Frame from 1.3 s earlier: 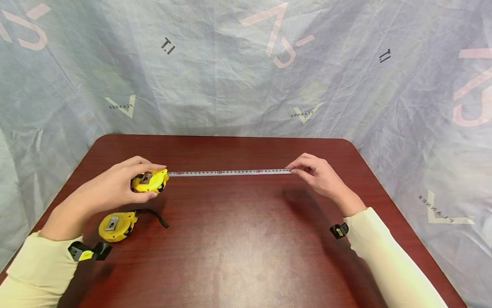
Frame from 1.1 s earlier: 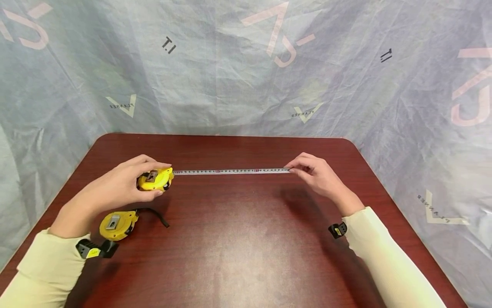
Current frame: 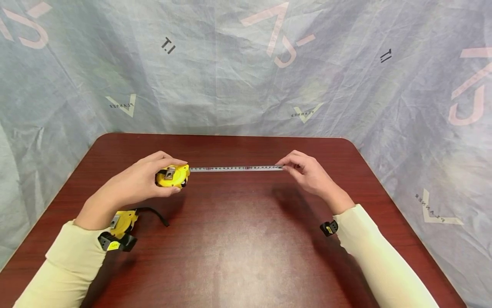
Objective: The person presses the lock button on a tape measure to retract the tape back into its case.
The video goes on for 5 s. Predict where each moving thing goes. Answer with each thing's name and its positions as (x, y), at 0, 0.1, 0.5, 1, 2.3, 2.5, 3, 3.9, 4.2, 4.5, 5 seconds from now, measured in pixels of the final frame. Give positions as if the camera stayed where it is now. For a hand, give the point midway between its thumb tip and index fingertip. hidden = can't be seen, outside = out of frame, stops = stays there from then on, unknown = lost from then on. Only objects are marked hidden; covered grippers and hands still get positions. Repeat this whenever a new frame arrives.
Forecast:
yellow tape measure: (173, 176) (174, 176) (180, 175) (185, 172) (197, 172) (198, 172) (203, 175) (210, 176) stops
left hand: (182, 178) (184, 177) (189, 176) (195, 174) (205, 174) (207, 174) (212, 177) (219, 179) stops
right hand: (281, 167) (281, 168) (275, 168) (269, 166) (253, 167) (249, 167) (242, 170) (235, 172) stops

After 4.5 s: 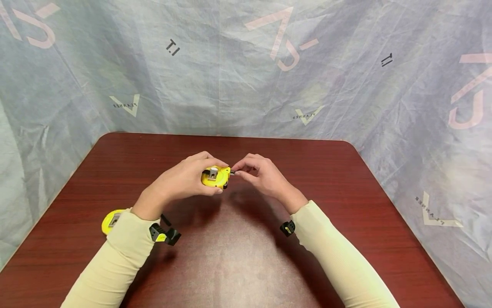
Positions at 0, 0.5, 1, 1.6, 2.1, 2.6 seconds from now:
yellow tape measure: (216, 177) (216, 176) (212, 176) (193, 176) (159, 170) (129, 174)
left hand: (224, 181) (224, 180) (220, 179) (200, 176) (167, 171) (138, 176)
right hand: (235, 173) (236, 173) (239, 174) (260, 176) (293, 177) (318, 183)

